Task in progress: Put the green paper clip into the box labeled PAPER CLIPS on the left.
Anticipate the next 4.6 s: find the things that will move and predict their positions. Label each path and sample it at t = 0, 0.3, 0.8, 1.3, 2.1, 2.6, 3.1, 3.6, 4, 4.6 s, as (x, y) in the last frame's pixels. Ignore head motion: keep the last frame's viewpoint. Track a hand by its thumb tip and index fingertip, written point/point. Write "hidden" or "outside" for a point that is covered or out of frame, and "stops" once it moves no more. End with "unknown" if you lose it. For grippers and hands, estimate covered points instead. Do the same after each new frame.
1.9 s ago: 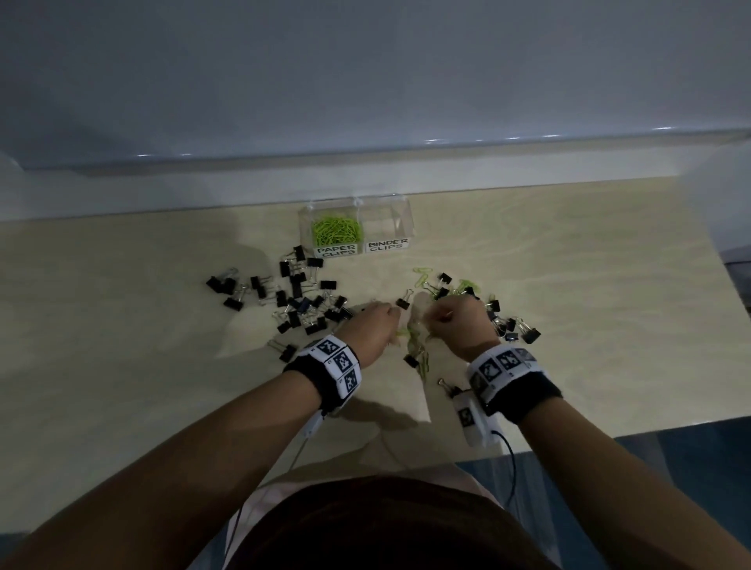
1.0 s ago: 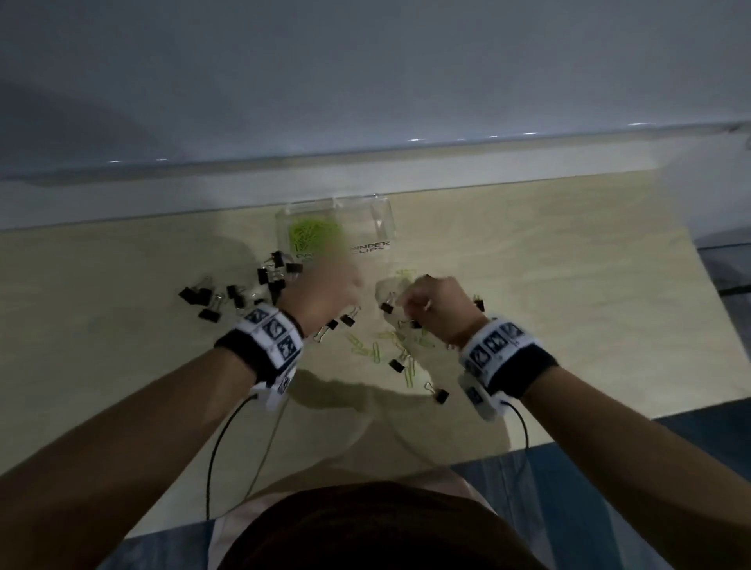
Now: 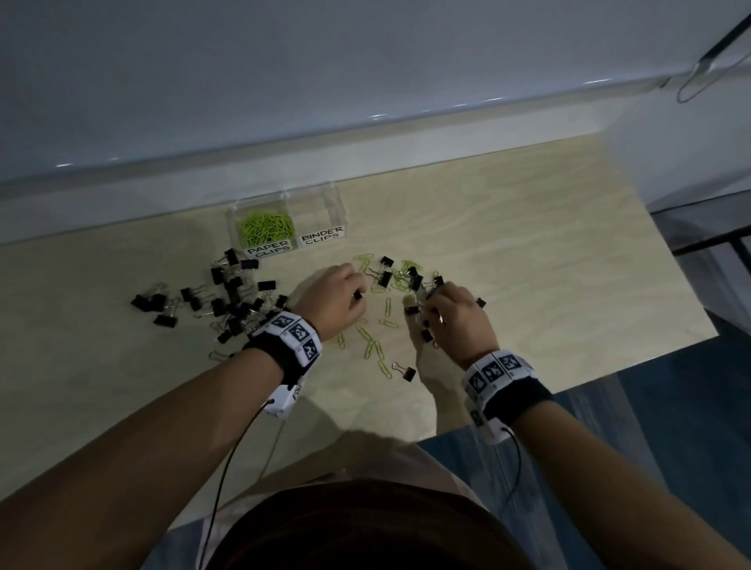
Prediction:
black binder clip: (358, 295) (342, 292) (317, 287) stops
bunch of green paper clips: (368, 341) (368, 341) (368, 341) (368, 341) (339, 327) (321, 319) (245, 218) hidden hidden hidden
left hand: (364, 296)/(362, 290) (358, 288)/(359, 281) (335, 330)/(332, 309) (332, 346)/(328, 310) (348, 327)/(346, 317) (336, 316)/(333, 314) (260, 209)/(255, 205) (367, 341)/(345, 311) (349, 330)/(350, 324) (344, 329)/(353, 320)
right hand: (429, 312)/(428, 314) (424, 300)/(413, 284) (383, 318)/(379, 306) (379, 381)/(379, 326) (357, 328)/(364, 329) (361, 290)/(360, 293) (283, 220)/(275, 211) (374, 362)/(373, 323) (383, 322)/(373, 315) (378, 329)/(374, 307)

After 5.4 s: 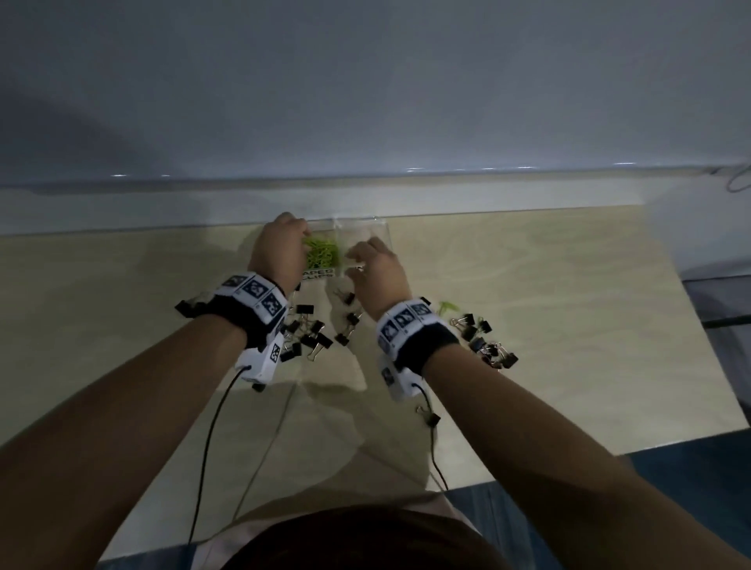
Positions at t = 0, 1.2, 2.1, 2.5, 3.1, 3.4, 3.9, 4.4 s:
left hand: (300, 243)/(310, 237) (429, 314)/(435, 299) (417, 322)/(418, 310) (474, 350)/(485, 341) (457, 356)/(467, 337) (443, 343)/(453, 315) (446, 342)/(447, 320) (439, 309)/(436, 309)
right hand: (356, 272)/(350, 261) (493, 339)/(496, 328) (494, 323)/(491, 325) (499, 340)/(488, 331) (468, 340)/(476, 338) (470, 352)/(461, 350) (457, 340)/(460, 336) (460, 338)/(460, 341)

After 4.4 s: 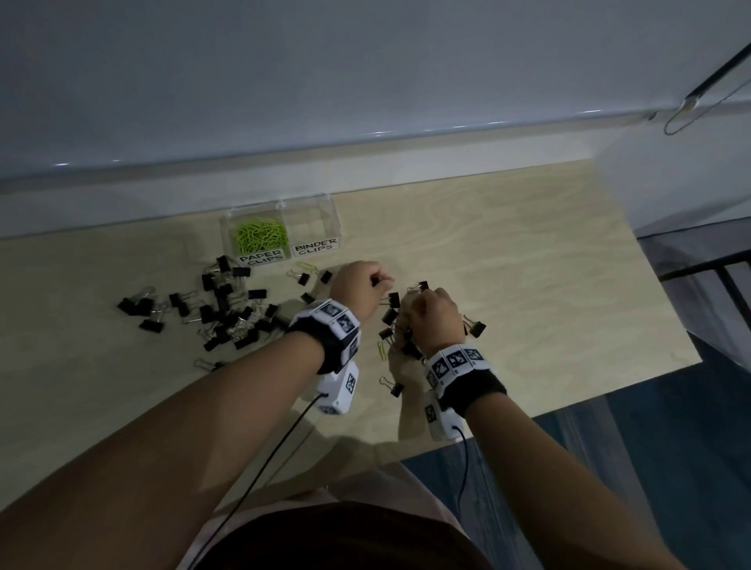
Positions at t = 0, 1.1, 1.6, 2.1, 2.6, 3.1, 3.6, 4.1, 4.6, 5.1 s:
black binder clip: hidden hidden (289, 295) (289, 295) (306, 308) (303, 300) (271, 279) (263, 284) hidden hidden
green paper clip: hidden hidden hidden hidden (330, 306) (328, 304) (324, 290) (319, 289) hidden hidden
left hand: (392, 279)/(389, 280) (319, 311)/(327, 304) (309, 291)/(304, 281) (289, 308)/(290, 308) (322, 314)/(320, 300) (325, 308)/(328, 295) (306, 284)/(310, 279) (303, 280)/(307, 275) (288, 297)/(293, 297) (361, 332)/(355, 285)
right hand: (417, 306)/(418, 309) (360, 276)/(359, 278) (361, 298)/(350, 288) (328, 318)/(328, 311) (341, 327)/(342, 314) (322, 312)/(336, 312) (329, 301)/(327, 292) (337, 293)/(330, 291) (371, 311)/(365, 311) (370, 316)/(357, 295)

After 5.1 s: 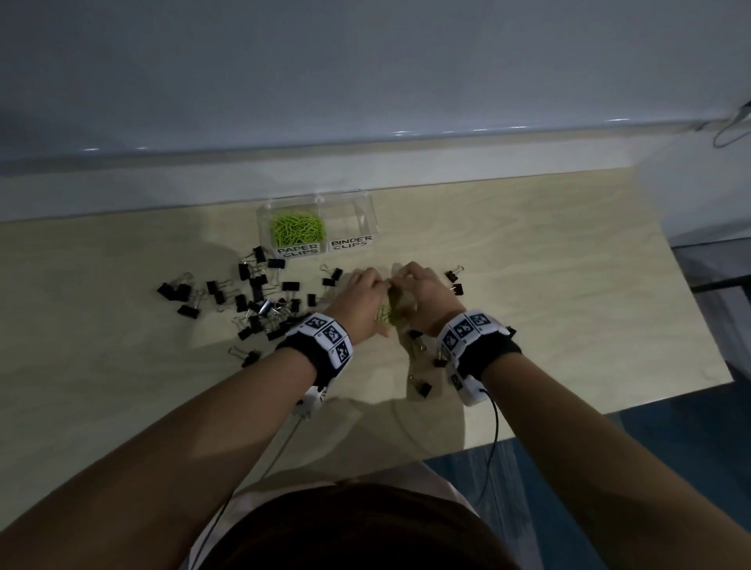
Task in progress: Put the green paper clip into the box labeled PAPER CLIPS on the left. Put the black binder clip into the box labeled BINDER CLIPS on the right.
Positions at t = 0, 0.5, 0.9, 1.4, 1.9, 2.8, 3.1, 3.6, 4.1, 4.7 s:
bunch of green paper clips: (385, 313) (370, 310) (358, 307) (272, 211) hidden hidden hidden hidden hidden hidden
black binder clip: hidden hidden hidden hidden hidden hidden hidden (312, 298) (304, 297) (355, 227)
left hand: (392, 330)/(388, 283) (379, 314)/(377, 303) (360, 311)/(356, 309) (281, 219)/(278, 227) (399, 320)/(397, 309) (289, 222)/(290, 222) (291, 255)/(295, 249) (312, 303)/(313, 293) (308, 305)/(308, 301) (350, 212)/(350, 206)
right hand: (403, 315)/(390, 293) (396, 317)/(395, 312) (406, 307)/(402, 306) (309, 217)/(303, 216) (413, 346)/(416, 351) (337, 237)/(323, 239) (330, 251)/(323, 256) (346, 288)/(334, 292) (363, 292)/(355, 292) (395, 217)/(387, 209)

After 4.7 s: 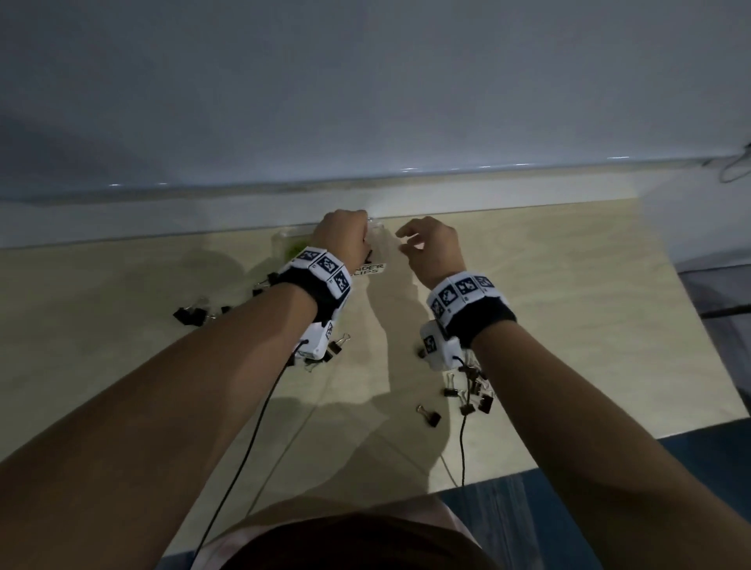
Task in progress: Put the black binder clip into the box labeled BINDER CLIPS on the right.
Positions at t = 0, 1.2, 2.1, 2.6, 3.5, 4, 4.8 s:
bunch of black binder clips: hidden (467, 341) (433, 319) (379, 254) hidden hidden hidden
black binder clip: hidden hidden hidden hidden (468, 370) (455, 376) (381, 251)
left hand: (363, 242)/(362, 236) (420, 371)/(448, 342) (389, 358)/(389, 359) (360, 276)/(361, 273) (438, 424)/(447, 415) (400, 406)/(400, 403) (339, 306)/(339, 301)
right hand: (407, 247)/(399, 240) (455, 349)/(451, 327) (426, 329)/(432, 317) (387, 249)/(388, 240) (461, 368)/(461, 373) (454, 382)/(450, 380) (385, 257)/(379, 250)

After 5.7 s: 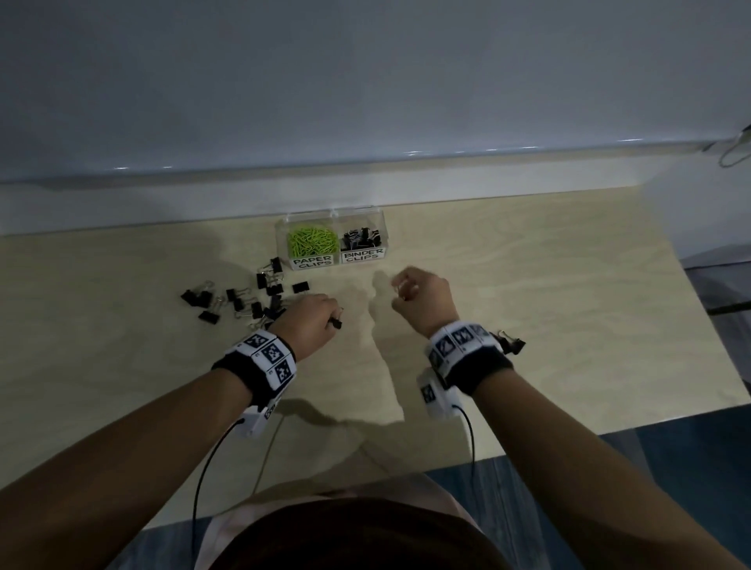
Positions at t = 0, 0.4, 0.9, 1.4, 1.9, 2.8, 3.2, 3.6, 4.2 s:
black binder clip: (336, 322) (354, 218) hidden hidden hidden hidden hidden hidden hidden
bunch of black binder clips: hidden hidden (506, 342) (430, 343) (422, 339) (407, 344) (407, 344) (411, 298) hidden
black binder clip: hidden hidden hidden hidden (368, 349) (361, 330) (357, 321) (360, 220) hidden
left hand: (330, 323)/(334, 321) (357, 223)/(362, 222) (389, 239)/(389, 231) (415, 385)/(415, 333) (367, 345)/(365, 334) (369, 342)/(373, 333) (366, 325)/(367, 325) (366, 221)/(366, 222) (395, 384)/(392, 347)
right hand: (399, 304)/(393, 293) (403, 234)/(395, 220) (501, 394)/(497, 328) (423, 359)/(418, 328) (408, 352)/(409, 333) (400, 352)/(398, 339) (401, 351)/(400, 336) (404, 307)/(403, 300) (398, 343)/(370, 332)

